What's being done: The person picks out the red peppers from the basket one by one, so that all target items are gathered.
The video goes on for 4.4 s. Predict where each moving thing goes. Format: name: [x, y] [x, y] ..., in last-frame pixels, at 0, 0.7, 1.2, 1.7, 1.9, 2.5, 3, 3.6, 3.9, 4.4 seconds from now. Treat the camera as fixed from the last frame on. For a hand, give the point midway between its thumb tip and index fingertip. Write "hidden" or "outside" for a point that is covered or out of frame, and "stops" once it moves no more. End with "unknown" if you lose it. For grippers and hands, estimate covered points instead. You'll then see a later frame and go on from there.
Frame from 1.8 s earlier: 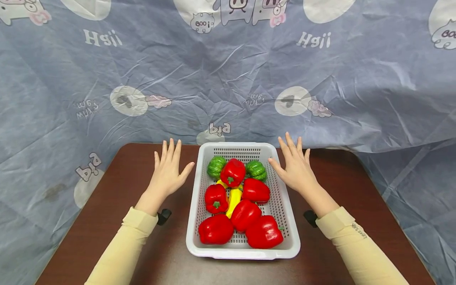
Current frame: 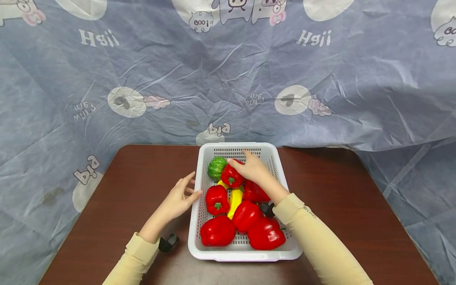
red bell pepper: [232, 174] [233, 175] [233, 174] [241, 168] [245, 165] [271, 156] [301, 159] [306, 172] [305, 175] [305, 177]
right hand: [242, 155] [240, 160] [240, 162] [247, 158] [252, 154] [278, 147] [311, 152] [315, 166] [312, 169] [312, 170]

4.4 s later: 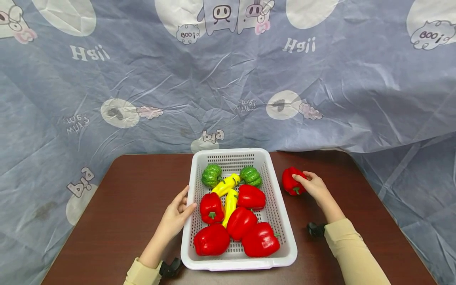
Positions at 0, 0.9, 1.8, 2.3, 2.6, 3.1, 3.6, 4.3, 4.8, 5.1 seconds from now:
red bell pepper: [294, 181] [294, 179] [280, 178] stops
right hand: [305, 173] [308, 171] [309, 163] unknown

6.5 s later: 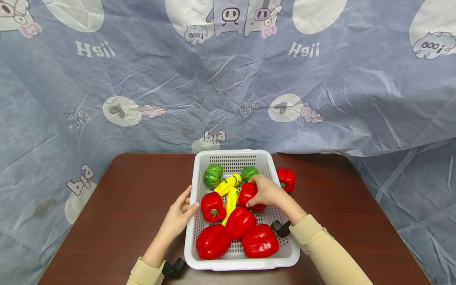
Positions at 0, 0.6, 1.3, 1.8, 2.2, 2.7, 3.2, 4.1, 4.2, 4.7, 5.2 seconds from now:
red bell pepper: [252, 197] [252, 184] [274, 167] [296, 164] [310, 167] [313, 174] [309, 180] [309, 180] [310, 181] [313, 183] [313, 184]
right hand: [253, 194] [260, 178] [285, 162] [308, 158] [322, 161] [324, 169] [319, 176] [322, 178] [322, 178] [326, 179] [335, 172]

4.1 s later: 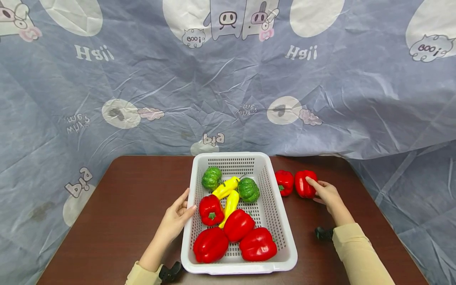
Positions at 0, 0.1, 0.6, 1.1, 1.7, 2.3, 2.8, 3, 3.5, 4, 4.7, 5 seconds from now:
right hand: [320, 180] [321, 181] [325, 182] [334, 174] [325, 155] [292, 151] [268, 160] [257, 169] [237, 193] [235, 210] [238, 220] [241, 222]

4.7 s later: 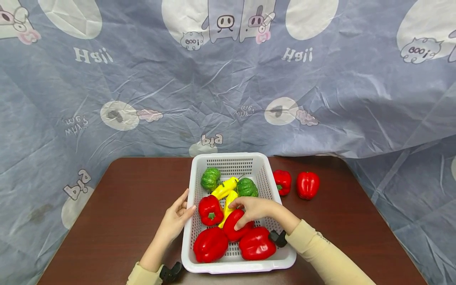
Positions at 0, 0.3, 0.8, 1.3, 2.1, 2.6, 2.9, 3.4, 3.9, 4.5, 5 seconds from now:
red bell pepper: [238, 225] [237, 225] [237, 224] [237, 222] [246, 192] [273, 179] [289, 177] [303, 185] [305, 200] [301, 207] [298, 209]
right hand: [238, 219] [240, 221] [241, 223] [243, 219] [256, 187] [285, 176] [300, 176] [315, 184] [316, 197] [314, 206] [311, 207]

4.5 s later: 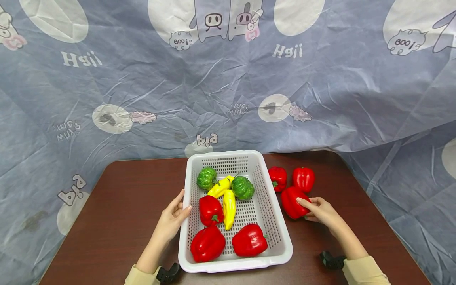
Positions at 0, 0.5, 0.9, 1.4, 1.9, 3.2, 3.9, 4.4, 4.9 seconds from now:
red bell pepper: [295, 203] [292, 204] [285, 203] stops
right hand: [309, 201] [307, 202] [306, 203] [305, 201] [305, 193] [269, 183] [248, 200] [241, 207] [244, 231]

